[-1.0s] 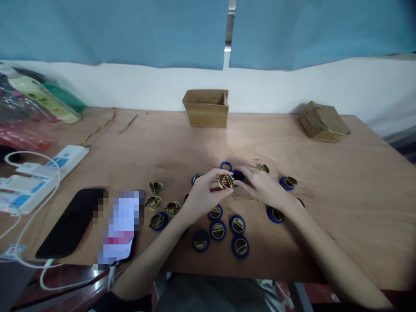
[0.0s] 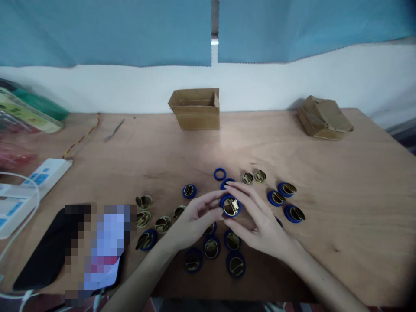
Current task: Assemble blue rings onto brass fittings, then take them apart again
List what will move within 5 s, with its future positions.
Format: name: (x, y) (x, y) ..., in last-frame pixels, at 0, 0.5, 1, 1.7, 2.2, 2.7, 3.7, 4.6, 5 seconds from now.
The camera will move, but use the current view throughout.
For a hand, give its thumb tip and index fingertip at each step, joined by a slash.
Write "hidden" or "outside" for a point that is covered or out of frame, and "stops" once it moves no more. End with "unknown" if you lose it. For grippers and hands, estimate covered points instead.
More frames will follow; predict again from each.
brass fitting with hinged flap: (231, 206) (228, 210) (229, 208) (225, 201) (228, 201) (228, 203) (282, 172) (279, 173) (279, 173)
blue ring: (231, 205) (228, 207) (228, 207) (226, 200) (228, 200) (228, 202) (280, 174) stops
left hand: (226, 208)/(235, 191) (225, 209)/(234, 195) (225, 207)/(222, 185) (221, 201)/(221, 183) (225, 207)/(230, 192) (224, 203)/(230, 190) (227, 207)/(236, 196) (226, 203)/(233, 197) (221, 202)/(230, 196)
right hand: (229, 220)/(227, 189) (239, 206)/(234, 190) (237, 204)/(237, 188) (235, 203)/(235, 211) (236, 204)/(237, 213) (238, 196)/(243, 215) (288, 169)/(291, 177) (247, 180)/(245, 172) (256, 181)/(258, 169)

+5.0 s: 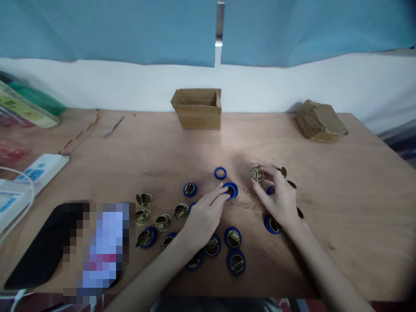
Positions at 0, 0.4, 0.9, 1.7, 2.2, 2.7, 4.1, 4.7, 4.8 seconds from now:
brass fitting with hinged flap: (257, 174) (246, 188) (239, 198) (229, 199) (238, 197) (234, 201) (232, 195) (233, 200) (234, 202)
blue ring: (229, 190) (227, 188) (236, 199) (231, 200) (236, 198) (233, 200) (233, 195) stops
left hand: (222, 200)/(231, 194) (222, 201)/(228, 196) (231, 215)/(235, 209) (234, 210)/(233, 190) (229, 212)/(234, 188) (225, 202)/(228, 185) (226, 203)/(219, 179) (225, 198)/(227, 190) (225, 200)/(230, 195)
right hand: (256, 180)/(259, 169) (251, 193)/(245, 182) (241, 207)/(240, 188) (241, 210)/(233, 187) (245, 197)/(239, 181) (242, 197)/(237, 186) (238, 202)/(233, 188) (243, 201)/(233, 187) (243, 201)/(232, 187)

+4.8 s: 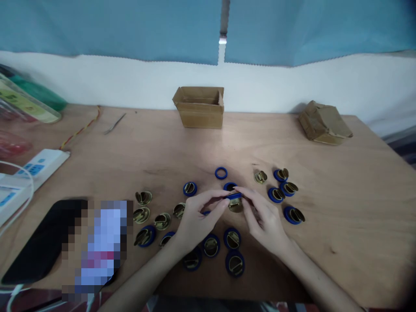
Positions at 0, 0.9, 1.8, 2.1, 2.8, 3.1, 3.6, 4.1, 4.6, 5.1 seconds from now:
brass fitting with hinged flap: (235, 204) (224, 190) (219, 186) (220, 187) (222, 188) (224, 192) (231, 203) (233, 207) stops
blue ring: (234, 197) (224, 193) (219, 188) (220, 189) (221, 190) (224, 193) (231, 203) (233, 207) (230, 208) (230, 211)
left hand: (226, 200)/(230, 196) (225, 198)/(222, 187) (218, 191)/(215, 184) (219, 192)/(216, 184) (221, 194)/(217, 186) (230, 202)/(219, 186) (235, 214)/(230, 192) (238, 216)/(233, 199) (227, 211)/(236, 197) (229, 214)/(238, 196)
right hand: (244, 202)/(233, 188) (251, 194)/(247, 182) (231, 207)/(229, 203) (232, 207)/(234, 206) (232, 207)/(238, 207) (235, 210)/(240, 213) (244, 201)/(246, 213) (240, 204)/(245, 213) (231, 213)/(241, 215) (232, 215)/(241, 217)

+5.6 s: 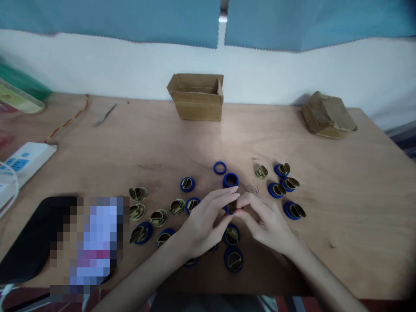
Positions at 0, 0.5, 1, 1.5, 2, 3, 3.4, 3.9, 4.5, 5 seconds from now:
blue ring: (228, 208) hidden hidden hidden hidden hidden hidden (228, 209) (234, 205) (237, 204)
left hand: (229, 213)/(238, 196) (227, 214)/(241, 209) (226, 216)/(239, 210) (226, 214)/(238, 210) (229, 215)/(240, 211) (226, 215)/(235, 203) (225, 215)/(233, 199) (225, 215)/(234, 195) (227, 213)/(236, 192) (239, 215)/(240, 199)
right hand: (236, 209)/(238, 215) (236, 212)/(232, 213) (240, 215)/(230, 213) (238, 213)/(229, 211) (241, 216)/(230, 213) (235, 213)/(231, 210) (232, 217)/(233, 210) (228, 216)/(229, 208) (240, 211)/(238, 212) (244, 199)/(240, 212)

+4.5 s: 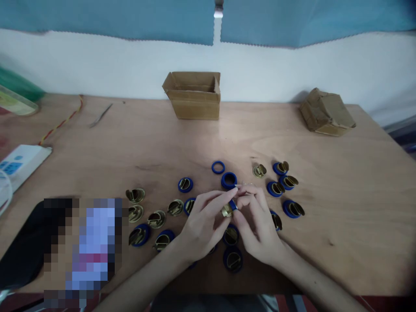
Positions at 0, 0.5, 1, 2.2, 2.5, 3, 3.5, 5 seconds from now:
brass fitting with hinged flap: (281, 166) (281, 166) (282, 168) (240, 219) (233, 208) (228, 204) (223, 204) (216, 196)
blue ring: (280, 168) (280, 168) (279, 168) (240, 219) (232, 208) (229, 204) (225, 205) (216, 198)
brass fitting with hinged flap: (228, 209) (233, 209) (212, 190) (207, 184) stops
blue ring: (232, 205) (234, 204) (215, 189) (207, 185) stops
blue ring: (229, 179) (229, 179) (229, 179) (229, 179) (229, 179) (229, 179) (229, 179) (235, 187)
left hand: (225, 213)/(233, 192) (237, 215)/(238, 199) (218, 193)/(217, 183) (242, 226)/(239, 201) (234, 217)/(229, 193) (229, 208)/(228, 193) (223, 211)/(228, 202) (137, 220)/(135, 215)
right hand: (238, 210)/(236, 212) (242, 198)/(238, 212) (280, 170)/(280, 170) (242, 206)/(240, 208) (236, 202)/(234, 208) (239, 199)/(235, 198) (247, 193)/(238, 190) (235, 199)/(235, 195)

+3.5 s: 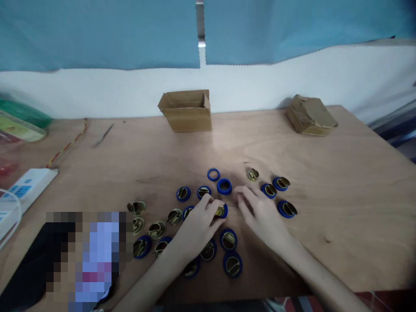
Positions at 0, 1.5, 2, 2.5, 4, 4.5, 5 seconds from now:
brass fitting with hinged flap: (220, 210) (211, 205) stops
blue ring: (222, 211) (211, 206) stops
brass fitting with hinged flap: (157, 230) (157, 230) (154, 228) hidden (225, 202) (227, 206) (226, 202)
blue ring: (224, 185) (228, 192) (228, 194) (225, 203) stops
left hand: (221, 217)/(224, 207) (139, 231)/(136, 226) (157, 228)/(159, 223) unknown
right hand: (241, 196)/(232, 194) (229, 203)/(230, 200) (227, 204)/(229, 202) (227, 210)/(226, 208) (225, 213)/(223, 191) (236, 203)/(231, 191) (233, 199)/(230, 201)

